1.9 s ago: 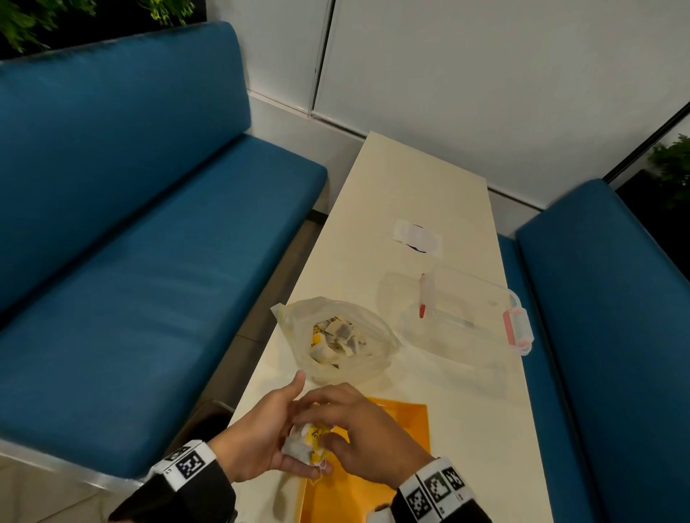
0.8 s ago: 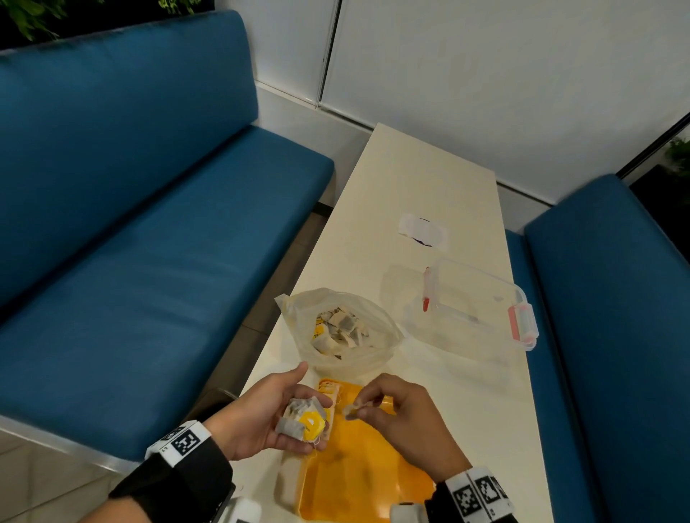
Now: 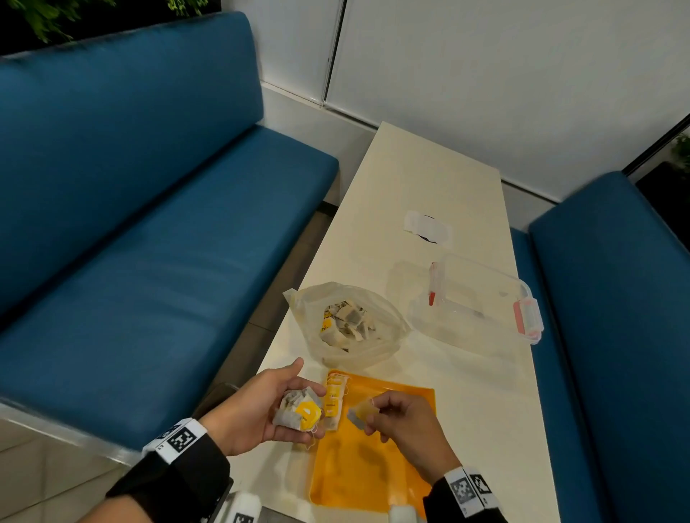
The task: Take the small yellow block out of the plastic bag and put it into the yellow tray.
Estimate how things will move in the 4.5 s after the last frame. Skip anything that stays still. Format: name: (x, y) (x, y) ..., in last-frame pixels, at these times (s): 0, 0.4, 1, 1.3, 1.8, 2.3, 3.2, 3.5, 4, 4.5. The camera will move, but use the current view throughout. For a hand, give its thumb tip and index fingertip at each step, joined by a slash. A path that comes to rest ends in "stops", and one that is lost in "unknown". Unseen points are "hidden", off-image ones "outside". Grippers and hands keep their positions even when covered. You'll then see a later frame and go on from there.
bunch of white and yellow tea bags: (300, 411) (304, 410) (311, 421) (312, 420) (314, 415) (317, 415) (314, 416) (312, 414) (296, 404) (310, 415)
small tea bag with yellow tag: (362, 414) (341, 444) hidden hidden hidden hidden hidden hidden hidden hidden
small tea bag with yellow tag: hidden hidden hidden hidden hidden hidden (343, 406) (345, 401) (355, 424) (334, 438)
left hand: (304, 362)/(323, 394) (307, 364)/(325, 392) (317, 372)/(335, 404) (314, 371)/(335, 404) (313, 363)/(335, 396) (327, 367)/(343, 398) (321, 403)/(342, 396) (319, 399)/(337, 393) (304, 390)/(321, 383) (319, 400)/(333, 395)
right hand: (367, 419)/(368, 415) (344, 444)/(348, 437) (335, 420)/(338, 422) (333, 416)/(335, 418) (348, 395)/(343, 386) (333, 424)/(318, 399) (355, 412)/(350, 411) (353, 410)/(354, 408) (361, 426)/(368, 421) (335, 438)/(342, 429)

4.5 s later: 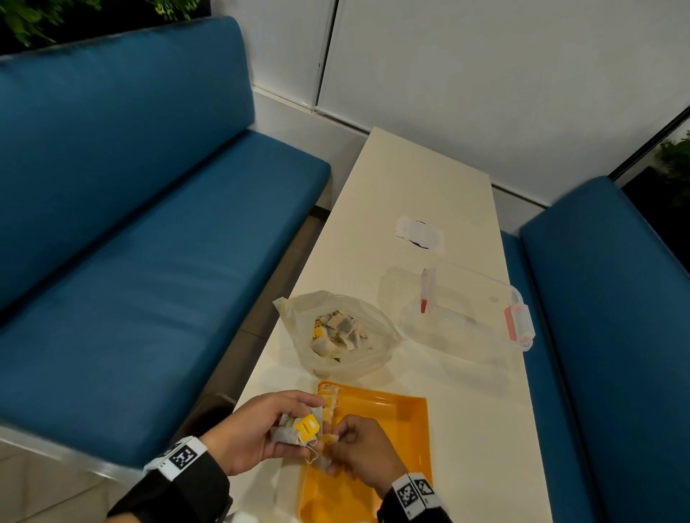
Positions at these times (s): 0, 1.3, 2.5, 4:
bunch of white and yellow tea bags: (300, 429) (308, 419) (292, 417) (298, 420)
small tea bag with yellow tag: hidden hidden (356, 412) (319, 463)
left hand: (309, 414)/(324, 407) (321, 394)/(335, 407) (307, 393)/(319, 402) (311, 394)/(325, 404)
right hand: (326, 452)/(333, 442) (328, 415)/(315, 401) (362, 413)/(372, 411) (322, 458)/(332, 449)

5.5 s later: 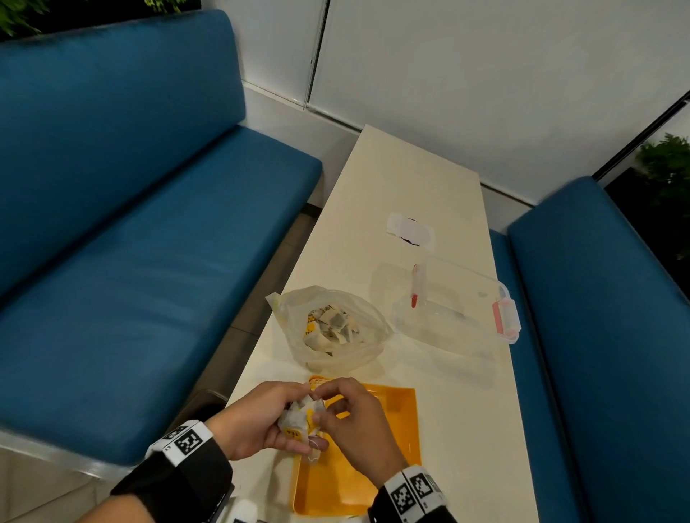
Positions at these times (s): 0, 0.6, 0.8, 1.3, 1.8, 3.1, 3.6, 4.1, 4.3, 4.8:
bunch of white and yellow tea bags: (301, 418) (301, 391) (304, 390) (313, 389) (313, 387) (285, 420) (284, 412) (290, 400) (300, 392) (311, 395)
small tea bag with yellow tag: hidden (328, 405) (325, 409) (331, 415) (336, 410) (312, 450) (307, 454) stops
left hand: (311, 385)/(322, 404) (331, 417)/(321, 392) (323, 419)/(319, 393) (327, 421)/(328, 396) (329, 412)/(329, 392) (305, 442)/(296, 427) (307, 434)/(296, 419) (314, 365)/(312, 383) (312, 363)/(320, 372) (318, 380)/(330, 373)
right hand: (312, 416)/(311, 396) (334, 410)/(327, 395) (325, 416)/(323, 400) (328, 422)/(334, 417) (329, 416)/(340, 414) (311, 455)/(315, 449) (311, 448)/(320, 435) (335, 412)/(337, 406) (339, 405)/(330, 401) (319, 411)/(325, 401)

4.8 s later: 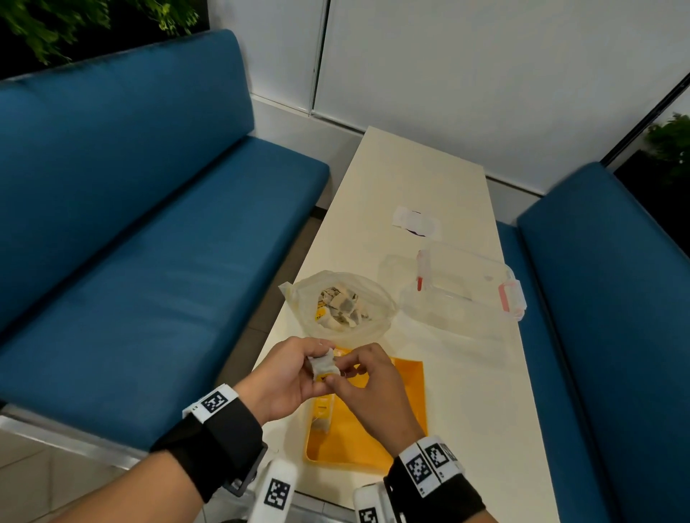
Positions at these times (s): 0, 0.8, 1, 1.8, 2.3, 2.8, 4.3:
bunch of white and yellow tea bags: (322, 366) (316, 339) (312, 342) (313, 335) (297, 369) (294, 392) (295, 397)
small tea bag with yellow tag: hidden (337, 365) (343, 361) (343, 345) (356, 374) (329, 432) (320, 420)
left hand: (328, 350)/(339, 346) (339, 352)/(332, 332) (336, 363)/(329, 337) (341, 352)/(331, 331) (317, 369)/(312, 369) (320, 417)/(303, 399) (321, 417)/(304, 402)
right hand: (329, 376)/(334, 367) (344, 366)/(353, 359) (345, 364)/(352, 349) (352, 341)/(354, 342) (359, 370)/(365, 374) (330, 423)/(336, 420) (327, 431)/(332, 409)

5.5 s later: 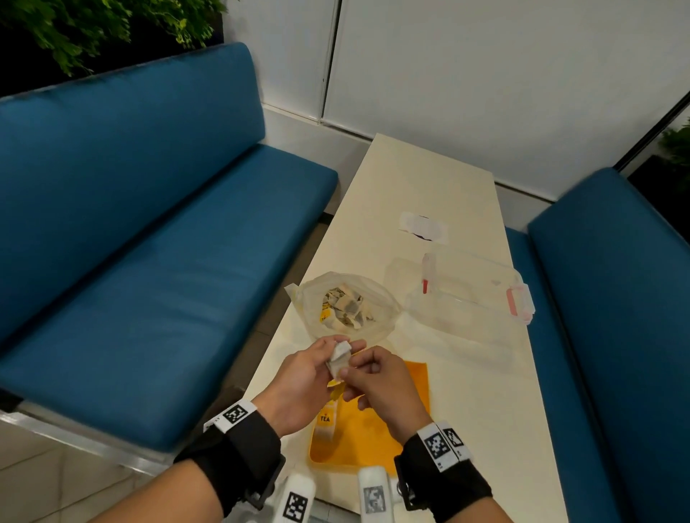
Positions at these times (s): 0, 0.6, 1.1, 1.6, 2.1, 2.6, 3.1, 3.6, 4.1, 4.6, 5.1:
bunch of white and yellow tea bags: (339, 357) (336, 346) (324, 362) (329, 348) (334, 345) (326, 355) hidden hidden hidden hidden hidden
small tea bag with yellow tag: hidden (342, 361) (382, 346) (355, 356) (356, 349) (357, 343) (354, 350) (353, 365) (329, 431) (325, 429) (325, 425)
left hand: (331, 341)/(351, 339) (335, 345)/(342, 330) (325, 348)/(333, 338) (344, 352)/(340, 338) (352, 350)/(346, 340) (342, 336)/(345, 329) (358, 343)/(361, 341) (336, 338)/(337, 342) (330, 395)/(313, 396) stops
right hand: (341, 371)/(352, 366) (335, 355)/(354, 364) (383, 348)/(383, 338) (362, 362)/(362, 354) (361, 350)/(365, 347) (367, 344)/(372, 340) (361, 344)/(364, 335) (360, 363)/(364, 364) (332, 432)/(337, 425) (324, 432)/(331, 422) (329, 422)/(334, 413)

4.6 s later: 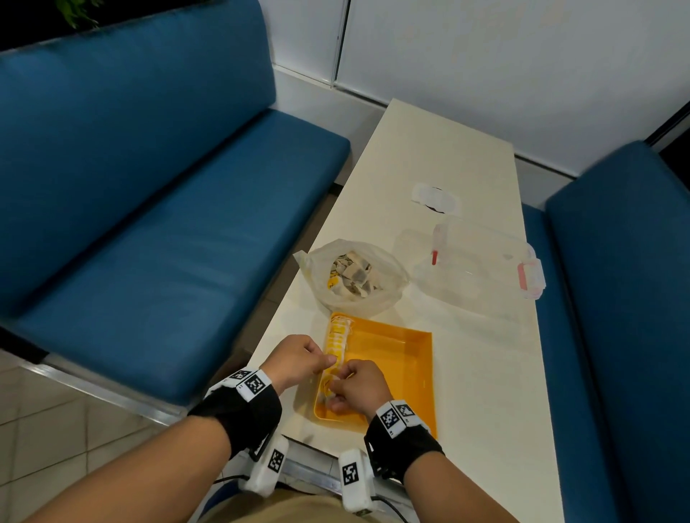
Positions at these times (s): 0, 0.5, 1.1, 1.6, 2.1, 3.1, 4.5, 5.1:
small tea bag with yellow tag: hidden hidden (321, 329) (328, 316) (339, 307) (337, 392) (333, 406) (332, 400)
left hand: (335, 358)/(320, 359) (336, 355)/(320, 359) (318, 313)/(328, 307) (323, 305)/(330, 300) (339, 307)/(344, 303) (335, 368)/(326, 349) stops
right hand: (329, 391)/(336, 383) (334, 383)/(339, 375) (329, 336)/(335, 336) (333, 323)/(337, 320) (350, 306)/(353, 303) (342, 383)/(346, 382) (332, 401)/(343, 388) (331, 392)/(337, 390)

